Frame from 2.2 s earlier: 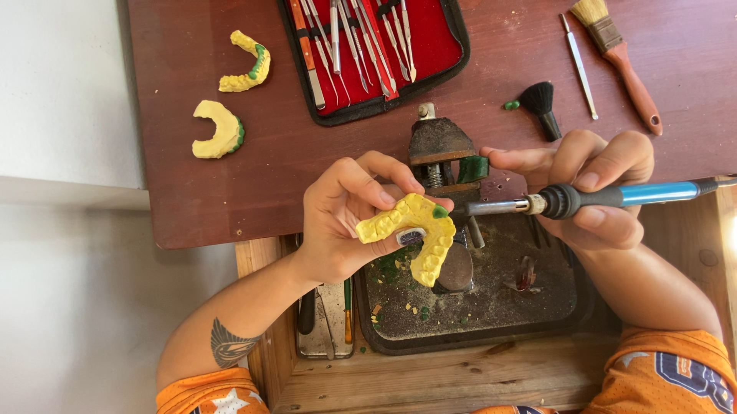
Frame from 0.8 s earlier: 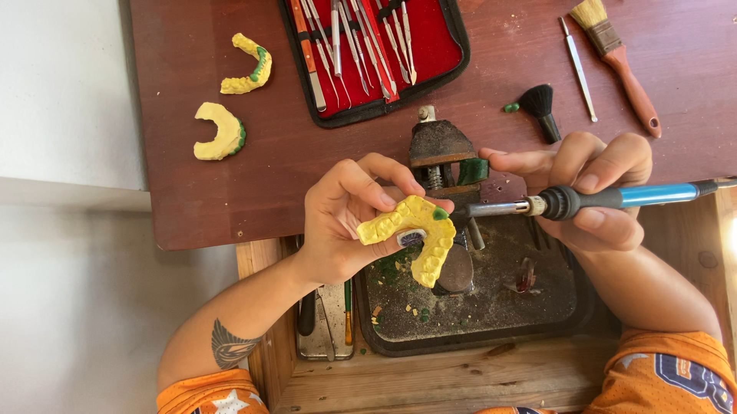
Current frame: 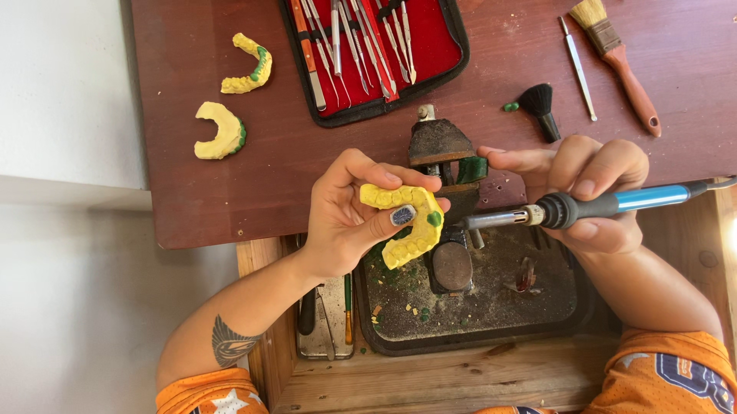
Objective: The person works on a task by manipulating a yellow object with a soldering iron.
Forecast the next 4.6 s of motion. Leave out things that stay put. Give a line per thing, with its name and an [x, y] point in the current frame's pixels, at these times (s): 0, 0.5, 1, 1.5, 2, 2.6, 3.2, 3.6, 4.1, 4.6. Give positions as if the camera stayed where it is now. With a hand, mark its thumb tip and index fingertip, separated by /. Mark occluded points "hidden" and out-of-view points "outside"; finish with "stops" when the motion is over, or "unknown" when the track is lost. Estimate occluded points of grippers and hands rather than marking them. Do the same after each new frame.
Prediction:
yellow dental cast with one green wax tooth: [421, 216] [426, 217] [420, 214] [401, 214] [415, 231] [422, 244] [416, 241] [415, 239] [404, 238] [405, 245]
blue soldering iron: [590, 207] [589, 203] [629, 135] [627, 130] stops
left hand: [398, 215]/[393, 191] [404, 221]/[400, 194] [396, 225]/[391, 187] [385, 223]/[388, 177] [392, 236]/[395, 215] [407, 260]/[396, 222] [396, 252]/[397, 225] [400, 252]/[399, 237] [397, 243]/[390, 239] [391, 251]/[393, 256]
right hand: [573, 228]/[587, 198] [584, 222]/[592, 194] [630, 146]/[629, 119] [633, 138]/[628, 113] stops

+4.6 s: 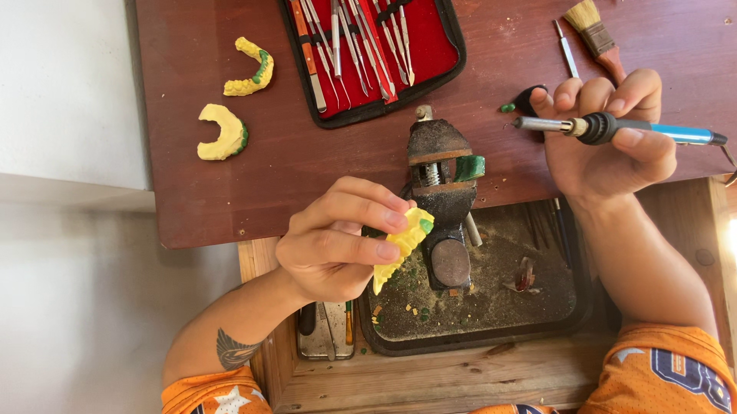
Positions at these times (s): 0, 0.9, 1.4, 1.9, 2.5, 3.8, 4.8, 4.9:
yellow dental cast with one green wax tooth: [404, 240] [404, 248] [396, 201] [435, 228] [436, 215] [433, 220] [431, 223] [428, 228]
blue soldering iron: [617, 130] [619, 130] [611, 143] [607, 142] [607, 141] [604, 140] [615, 140] [610, 159]
left hand: [390, 247]/[393, 252] [403, 250]/[407, 274] [393, 235]/[391, 227] [427, 237]/[429, 224] [428, 225]/[442, 221] [423, 221]/[435, 214] [420, 231]/[433, 216] [417, 238]/[431, 219]
right hand: [623, 137]/[618, 113] [625, 138]/[619, 113] [613, 151]/[604, 129] [608, 149]/[602, 127] [607, 150]/[602, 127] [602, 146]/[597, 129] [621, 146]/[609, 126] [618, 171]/[608, 142]

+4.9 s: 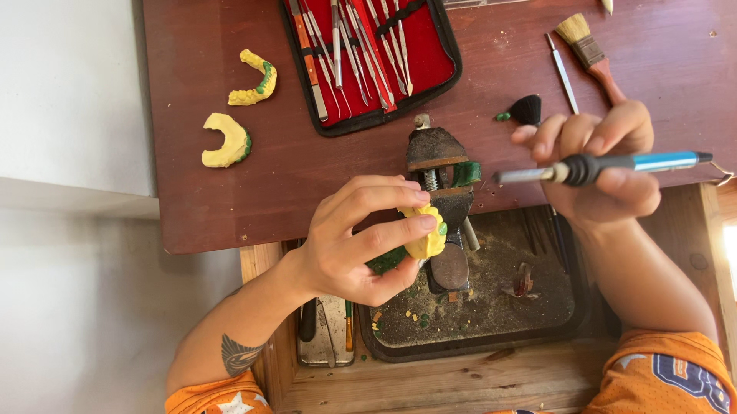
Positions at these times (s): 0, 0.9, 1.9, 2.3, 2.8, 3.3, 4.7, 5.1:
blue soldering iron: [601, 167] [572, 209] [569, 208] [568, 208] [568, 207] [568, 205] [569, 206] [593, 169]
right hand: [608, 178]/[598, 150] [564, 227]/[567, 199] [561, 224]/[563, 200] [560, 225]/[562, 198] [560, 224]/[562, 198] [556, 219]/[564, 196] [561, 221]/[564, 200] [596, 181]/[589, 158]

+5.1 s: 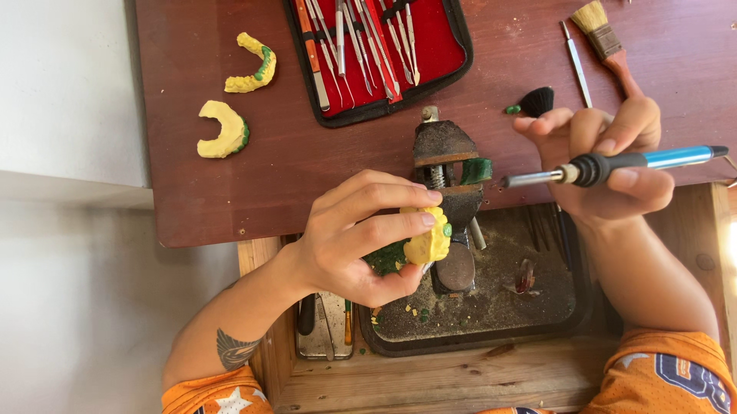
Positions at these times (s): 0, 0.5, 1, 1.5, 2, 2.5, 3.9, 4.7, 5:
yellow dental cast with one green wax tooth: [427, 236] [427, 220] [430, 221] [431, 220] [431, 220] [431, 221] [436, 227] stops
blue soldering iron: [613, 166] [611, 152] [614, 153] [612, 152] [610, 152] [611, 152] [596, 210] stops
left hand: [421, 247]/[428, 223] [424, 227]/[433, 213] [432, 226]/[435, 214] [430, 226]/[434, 211] [430, 226]/[433, 211] [431, 225]/[434, 213] [436, 230]/[432, 226] stops
right hand: [615, 178]/[609, 153] [613, 161]/[607, 139] [615, 163]/[609, 141] [612, 161]/[603, 140] [610, 161]/[603, 142] [612, 161]/[607, 139] [583, 222]/[589, 201] stops

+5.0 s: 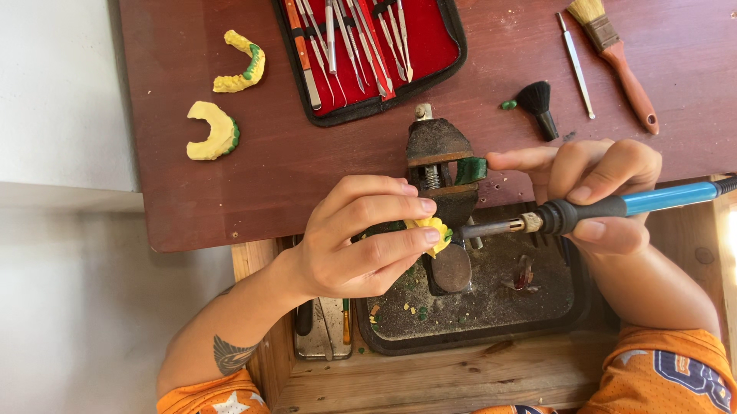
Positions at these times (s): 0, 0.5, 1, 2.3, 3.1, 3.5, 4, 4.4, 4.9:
blue soldering iron: [592, 212] [592, 211] [592, 208] [593, 209] [609, 184] [613, 148] stops
right hand: [583, 224]/[587, 200] [580, 222]/[588, 200] [579, 220]/[590, 199] [580, 219]/[587, 201] [612, 196]/[614, 171] [616, 155]/[607, 133] [610, 154]/[604, 134] stops

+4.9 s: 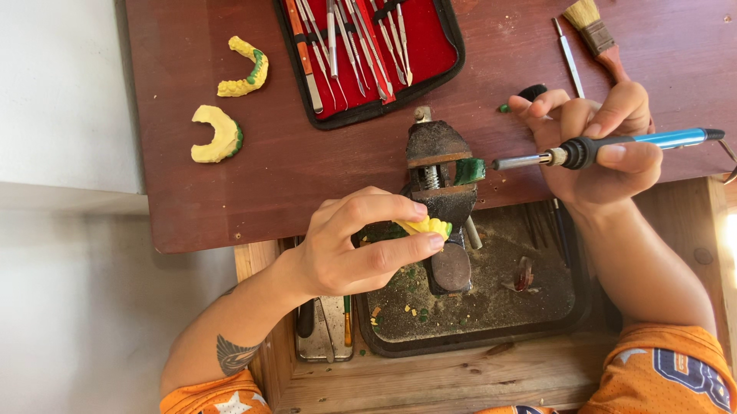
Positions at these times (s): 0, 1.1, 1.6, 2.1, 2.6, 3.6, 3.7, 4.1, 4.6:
blue soldering iron: [603, 148] [596, 206] [591, 207] [591, 208] [591, 207] [592, 206] [593, 205] [596, 196] [609, 146]
right hand: [603, 155]/[597, 135] [590, 220]/[589, 199] [581, 221]/[585, 199] [582, 223]/[582, 201] [578, 222]/[581, 201] [579, 217]/[585, 197] [579, 217]/[584, 197] [591, 210]/[593, 188] [612, 154]/[603, 132]

